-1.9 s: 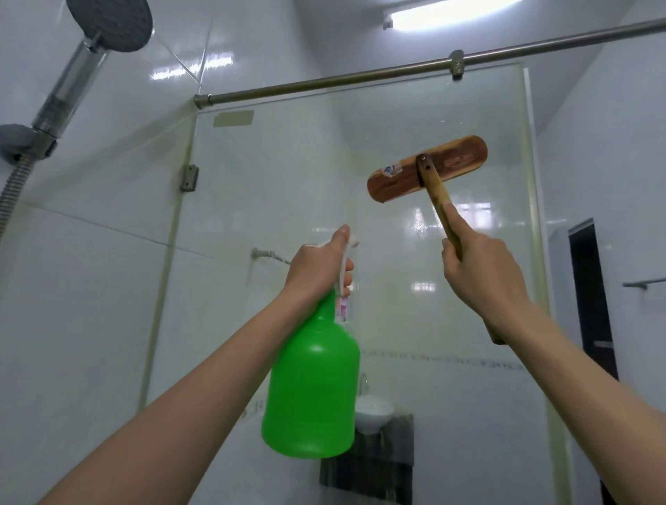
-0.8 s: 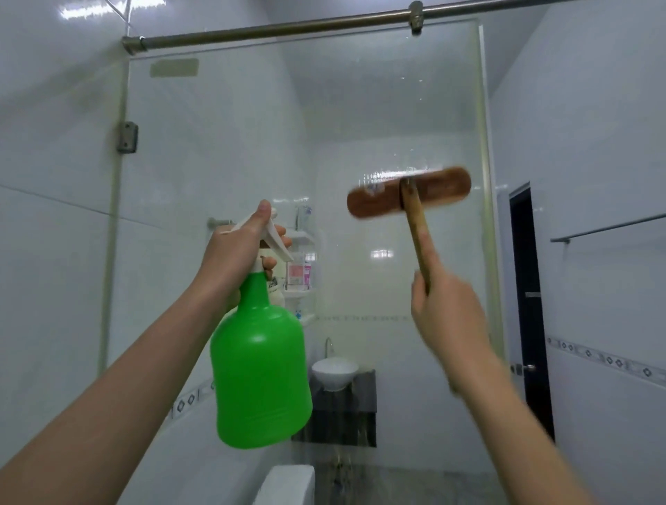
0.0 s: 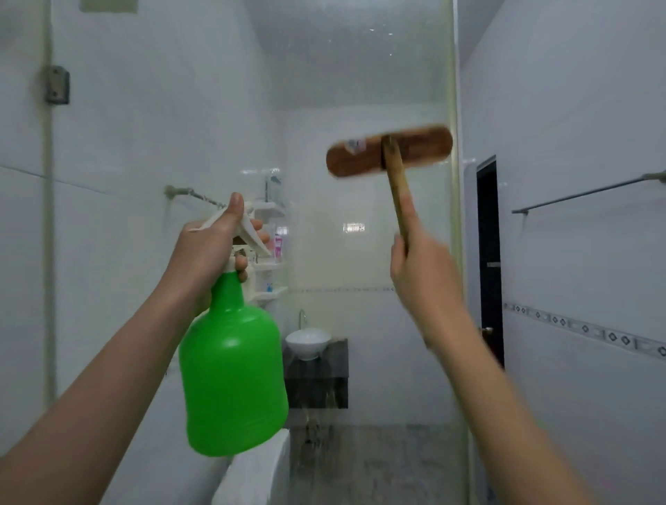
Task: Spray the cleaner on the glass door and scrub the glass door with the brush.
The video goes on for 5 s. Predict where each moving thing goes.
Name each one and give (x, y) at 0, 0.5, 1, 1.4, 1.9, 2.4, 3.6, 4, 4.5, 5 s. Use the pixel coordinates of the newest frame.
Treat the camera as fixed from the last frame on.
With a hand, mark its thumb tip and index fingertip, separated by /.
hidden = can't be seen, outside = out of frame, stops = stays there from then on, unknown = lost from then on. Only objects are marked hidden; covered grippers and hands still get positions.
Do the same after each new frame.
green spray bottle: (232, 361) (270, 393) (309, 422) (296, 410) (237, 363) (188, 327) (97, 321) (30, 324) outside outside
wooden scrub brush with yellow bristles: (395, 170) (415, 209) (443, 298) (454, 250) (431, 153) (396, 110) (245, 88) (185, 85) (147, 56) (109, 109)
left hand: (241, 190)/(263, 225) (273, 217)/(296, 244) (299, 235)/(315, 253) (291, 208)/(307, 233) (253, 184)/(279, 221) (202, 164)/(232, 201) (87, 158)/(138, 193) (6, 148)/(69, 181) outside/(23, 202) outside
right hand: (397, 239)/(410, 185) (420, 277)/(433, 218) (449, 373)/(471, 313) (463, 321)/(474, 261) (433, 212)/(443, 154) (399, 163)/(405, 107) (268, 135)/(246, 68) (215, 134)/(183, 70) (172, 106)/(143, 46) (152, 169)/(119, 108)

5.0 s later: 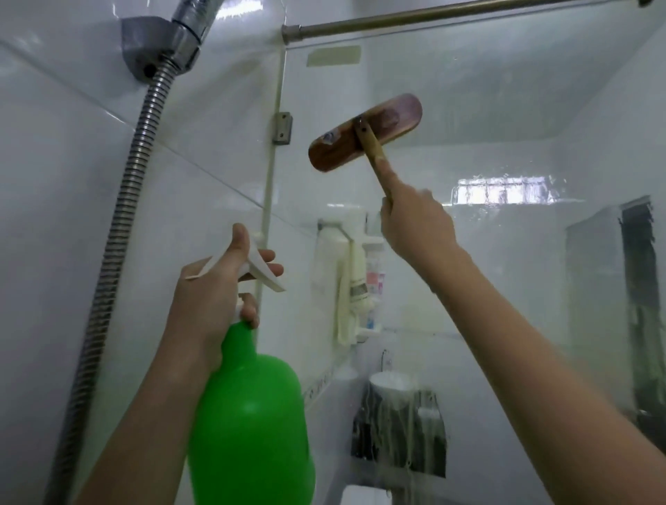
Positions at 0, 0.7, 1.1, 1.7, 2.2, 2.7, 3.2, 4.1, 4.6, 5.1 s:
green spray bottle: (248, 411) outside outside outside outside outside outside outside outside outside
wooden scrub brush with yellow bristles: (371, 147) (344, 283) (340, 328) (441, 244) (534, 287) (657, 354) outside (632, 490) outside (434, 473)
left hand: (242, 220)/(274, 254) (205, 279)/(242, 312) (204, 309)/(248, 339) (284, 299)/(319, 325) (349, 295)/(380, 315) (399, 336)/(429, 356) (452, 471)/outside outside outside outside
right hand: (393, 205)/(382, 146) (359, 353)/(363, 301) (363, 411)/(362, 352) (445, 320)/(454, 265) (525, 375)/(548, 318) (654, 462)/outside outside outside outside outside

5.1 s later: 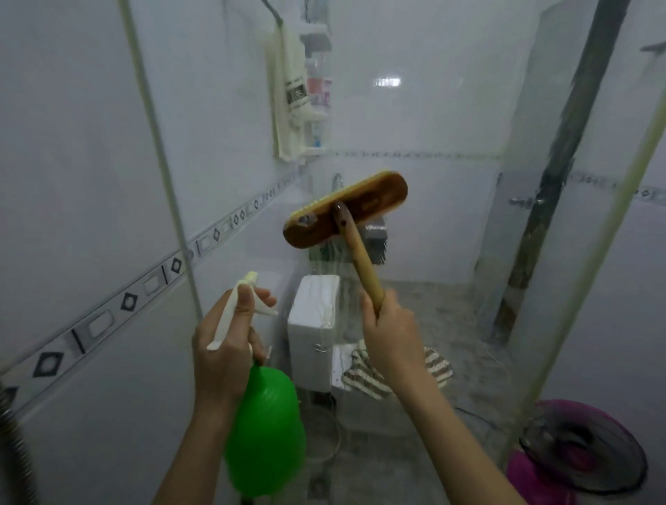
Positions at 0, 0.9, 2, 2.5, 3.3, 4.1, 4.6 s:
green spray bottle: (264, 410) (203, 425) (268, 431) (341, 416) (389, 416) (400, 419) (349, 433)
wooden scrub brush with yellow bristles: (349, 227) (226, 159) (386, 276) (454, 293) (575, 242) (526, 188) (434, 227)
left hand: (240, 286)/(272, 294) (155, 292)/(192, 302) (247, 296)/(277, 307) (324, 294)/(354, 300) (376, 298)/(396, 312) (388, 306)/(404, 319) (326, 326)/(351, 329)
right hand: (357, 293)/(364, 312) (260, 219)/(281, 238) (396, 342)/(396, 358) (451, 355)/(447, 378) (546, 303)/(531, 337) (513, 262)/(511, 290) (434, 298)/(432, 317)

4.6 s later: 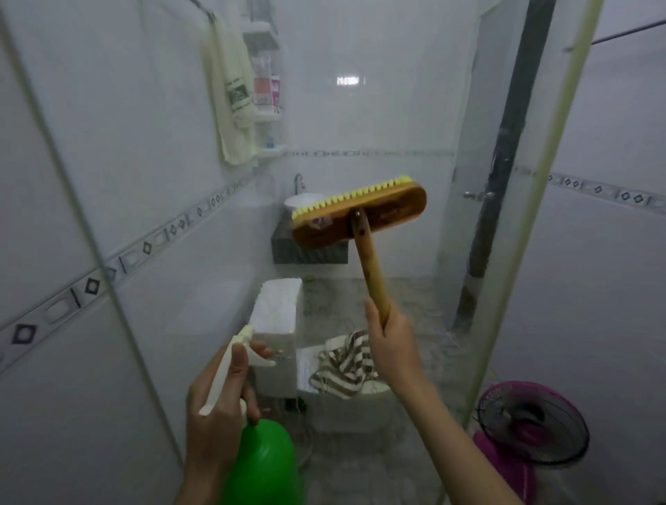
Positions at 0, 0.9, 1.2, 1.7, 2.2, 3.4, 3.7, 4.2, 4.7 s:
green spray bottle: (260, 458) outside outside outside outside outside outside outside outside
wooden scrub brush with yellow bristles: (362, 230) (229, 315) (159, 324) (184, 311) (295, 275) (458, 334) (461, 289) (416, 328) (421, 374)
left hand: (236, 345)/(269, 344) (71, 418)/(120, 405) (52, 441)/(102, 427) (92, 427)/(131, 413) (149, 388)/(188, 387) (320, 397)/(348, 397) (362, 420)/(382, 409) (345, 435)/(362, 436) (331, 451)/(347, 457)
right hand: (365, 302)/(366, 320) (266, 369)/(282, 377) (202, 367)/(225, 368) (228, 358)/(247, 362) (312, 343)/(320, 359) (461, 393)/(472, 427) (464, 353)/(470, 383) (432, 394)/(431, 387) (415, 397)/(433, 378)

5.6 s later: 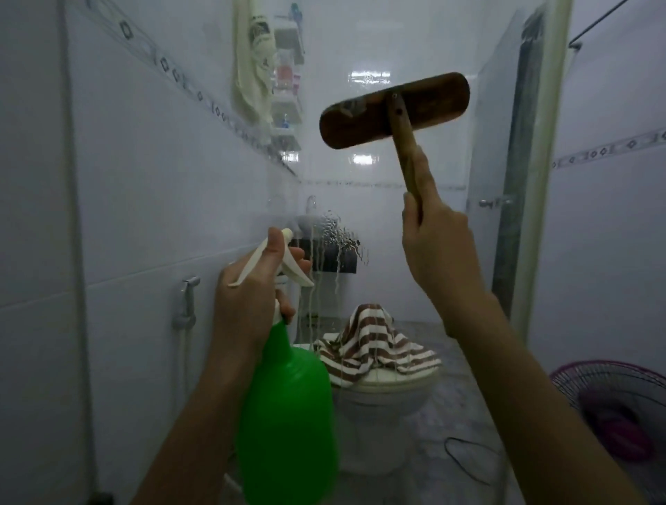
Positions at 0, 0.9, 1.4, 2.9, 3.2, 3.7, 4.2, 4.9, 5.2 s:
green spray bottle: (285, 404) (284, 449) (293, 441) outside outside outside outside outside outside
wooden scrub brush with yellow bristles: (402, 129) (484, 172) (499, 162) (313, 363) (216, 328) (116, 278) (123, 363) (199, 492) (153, 491)
left hand: (271, 229)/(303, 253) (275, 241)/(318, 270) (278, 233)/(317, 264) (9, 388)/(85, 385) outside/(15, 414) outside outside outside outside
right hand: (402, 199)/(422, 149) (479, 240)/(506, 192) (498, 227)/(519, 180) (345, 424)/(337, 378) (262, 373)/(247, 338) (170, 311)/(133, 272) (181, 395)/(150, 357) outside/(226, 496) outside/(178, 492)

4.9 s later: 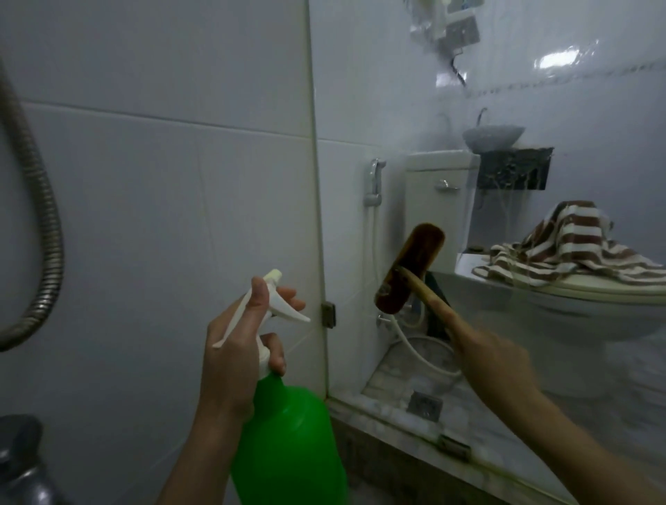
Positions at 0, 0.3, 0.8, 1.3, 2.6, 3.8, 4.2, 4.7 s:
green spray bottle: (285, 432) (305, 447) (339, 413) (368, 369) (487, 409) (513, 464) outside outside
wooden scrub brush with yellow bristles: (414, 281) (375, 280) (435, 232) (551, 287) outside outside outside outside
left hand: (254, 279)/(290, 287) (279, 289)/(310, 296) (315, 249)/(344, 262) (354, 195)/(381, 226) (485, 255)/(515, 282) (521, 321)/(543, 341) (522, 370)/(536, 384) (488, 441)/(514, 466)
right hand: (452, 332)/(441, 281) (422, 326)/(395, 284) (473, 287)/(463, 240) (574, 369)/(582, 312) outside outside outside outside

